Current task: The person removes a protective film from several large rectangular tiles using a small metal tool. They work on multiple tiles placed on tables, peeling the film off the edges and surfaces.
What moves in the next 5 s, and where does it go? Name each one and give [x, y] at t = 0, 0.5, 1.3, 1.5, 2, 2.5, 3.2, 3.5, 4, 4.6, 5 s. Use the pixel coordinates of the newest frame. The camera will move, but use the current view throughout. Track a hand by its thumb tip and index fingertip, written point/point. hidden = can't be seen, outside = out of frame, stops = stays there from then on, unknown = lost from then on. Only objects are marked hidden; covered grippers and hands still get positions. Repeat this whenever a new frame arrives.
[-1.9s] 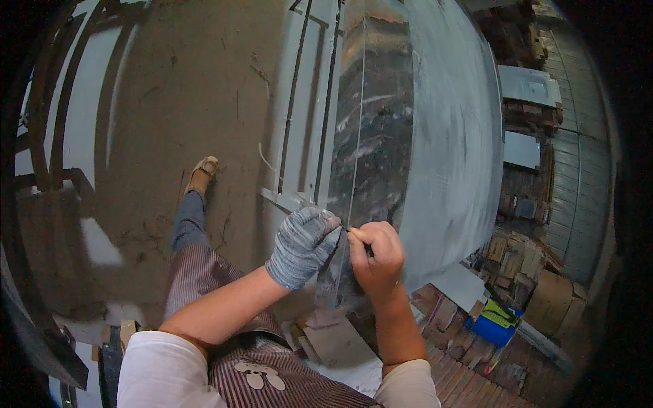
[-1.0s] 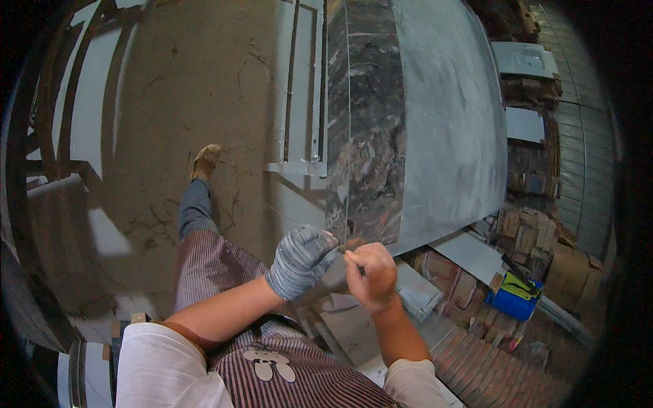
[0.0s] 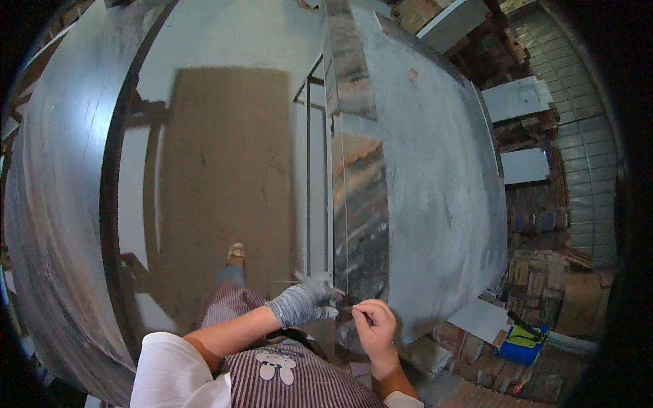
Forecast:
small thin metal blade: [348, 303] [327, 189] [323, 14] [323, 2] stops
thin strip of clear film: [303, 277] hidden hidden hidden hidden hidden hidden [308, 1] stops
left hand: [334, 315]/[338, 296] [315, 185]/[308, 186] [317, 15]/[311, 17] [315, 4]/[312, 5] outside/[316, 2] outside/[316, 0] outside/[316, 2] stops
right hand: [356, 311]/[358, 308] [339, 196]/[342, 197] [329, 16]/[331, 16] [329, 4]/[330, 3] outside [326, 0]/outside stops

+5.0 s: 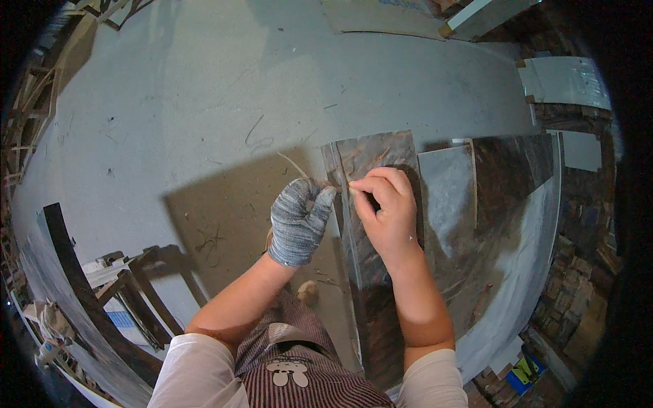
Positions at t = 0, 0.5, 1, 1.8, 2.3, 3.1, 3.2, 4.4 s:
small thin metal blade: [343, 187] [348, 210] [358, 259] [359, 264] [362, 290] [366, 330] [366, 332] [366, 349]
thin strip of clear film: [296, 166] [306, 197] [314, 234] [311, 242] [327, 269] [332, 310] [333, 311] [336, 338]
left hand: [332, 193]/[329, 191] [336, 214]/[331, 214] [347, 262]/[344, 262] [349, 268]/[345, 266] [352, 293]/[349, 290] [357, 332]/[354, 331] [357, 335]/[355, 333] [358, 351]/[356, 350]
right hand: [357, 191]/[359, 185] [362, 215]/[364, 210] [371, 259]/[372, 257] [371, 266]/[372, 263] [374, 293]/[375, 291] [374, 331]/[376, 332] [375, 333]/[376, 334] [374, 350]/[376, 352]

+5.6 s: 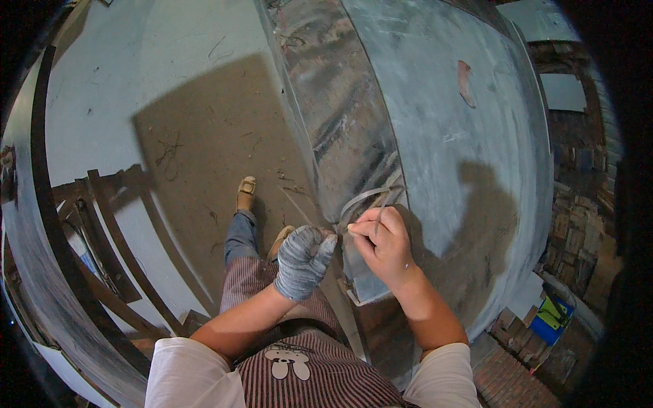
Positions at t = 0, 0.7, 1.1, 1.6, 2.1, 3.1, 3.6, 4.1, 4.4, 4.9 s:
small thin metal blade: [343, 231] [343, 243] [349, 264] [358, 278] [370, 314] [337, 132] outside stops
thin strip of clear film: [298, 206] [306, 216] [309, 239] [313, 249] hidden hidden hidden hidden hidden hidden
long looped strip of film: [362, 196] [347, 180] [347, 179] [347, 181] [330, 197] hidden hidden hidden hidden hidden
left hand: [332, 237]/[326, 240] [332, 252]/[326, 254] [341, 270]/[335, 272] [344, 288]/[339, 280] [303, 199]/[295, 198] [233, 62]/[230, 62] [197, 4]/outside outside stops
right hand: [356, 232]/[355, 227] [356, 247]/[357, 242] [360, 263]/[363, 260] [376, 282]/[377, 278] [377, 316]/[378, 311] [355, 147]/[363, 145] outside outside outside outside

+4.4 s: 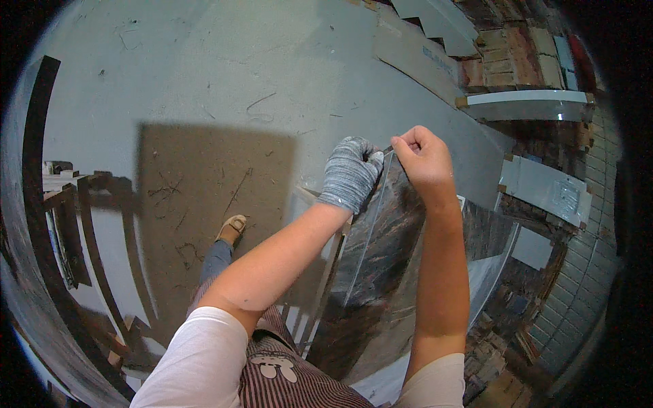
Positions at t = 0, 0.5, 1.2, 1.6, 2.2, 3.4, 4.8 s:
small thin metal blade: [388, 149] [382, 176] [360, 255] [345, 295] [323, 339] [314, 370] [304, 397]
left hand: [376, 154]/[368, 153] [372, 179]/[364, 174] [351, 255]/[351, 246] [336, 292]/[337, 285] [318, 336]/[318, 330] [311, 365]/[311, 361] [272, 362]/[271, 355]
right hand: [394, 139]/[403, 148] [393, 176]/[400, 181] [364, 262]/[373, 264] [347, 302]/[353, 306] [326, 349]/[329, 351] [317, 377]/[319, 383] [308, 401]/[310, 404]

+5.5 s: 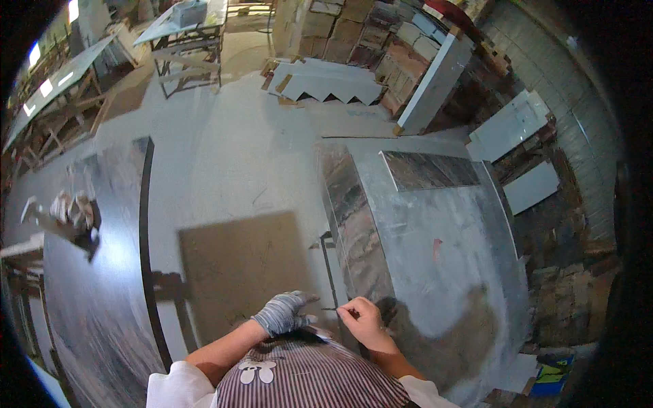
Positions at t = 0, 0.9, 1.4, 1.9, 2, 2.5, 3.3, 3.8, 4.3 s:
small thin metal blade: [330, 309] [344, 136] [347, 127] [369, 137] [373, 139] [393, 148] [379, 166] stops
left hand: [315, 317]/[316, 299] [277, 141]/[271, 141] [339, 121]/[345, 126] [408, 128]/[410, 133] [413, 135]/[416, 142] [417, 158]/[416, 163] [386, 166]/[384, 167] stops
right hand: [340, 311]/[345, 310] [353, 141]/[352, 145] [351, 130]/[351, 135] [411, 132]/[407, 134] [416, 138]/[413, 140] [392, 142]/[391, 143] [373, 166]/[371, 165] stops

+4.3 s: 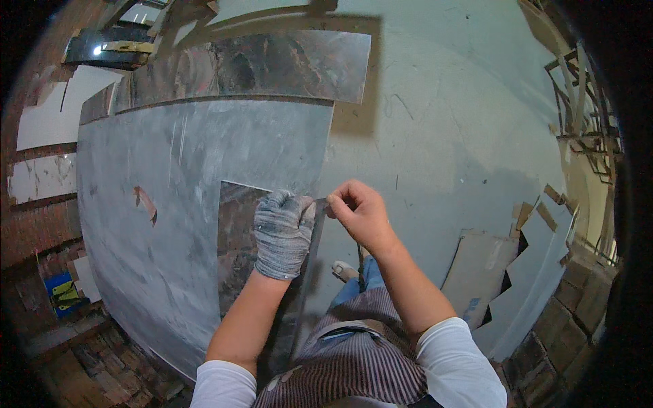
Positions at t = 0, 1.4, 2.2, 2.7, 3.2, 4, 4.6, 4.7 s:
small thin metal blade: [321, 200] [323, 208] [324, 220] [322, 237] [317, 249] [318, 257] [317, 274] [317, 273]
short curl of film: hidden [317, 207] [312, 209] [302, 239] [293, 266] [325, 186] stops
left hand: [310, 207]/[308, 202] [310, 211]/[310, 204] [313, 219]/[312, 210] [310, 233]/[310, 227] [305, 246]/[306, 241] [308, 258]/[307, 255] [306, 271]/[308, 267] [306, 272]/[308, 268]
right hand: [329, 199]/[334, 201] [329, 209]/[333, 209] [328, 224]/[334, 225] [325, 239]/[330, 239] [321, 253]/[327, 252] [324, 263]/[328, 263] [322, 275]/[326, 276] [322, 276]/[326, 277]

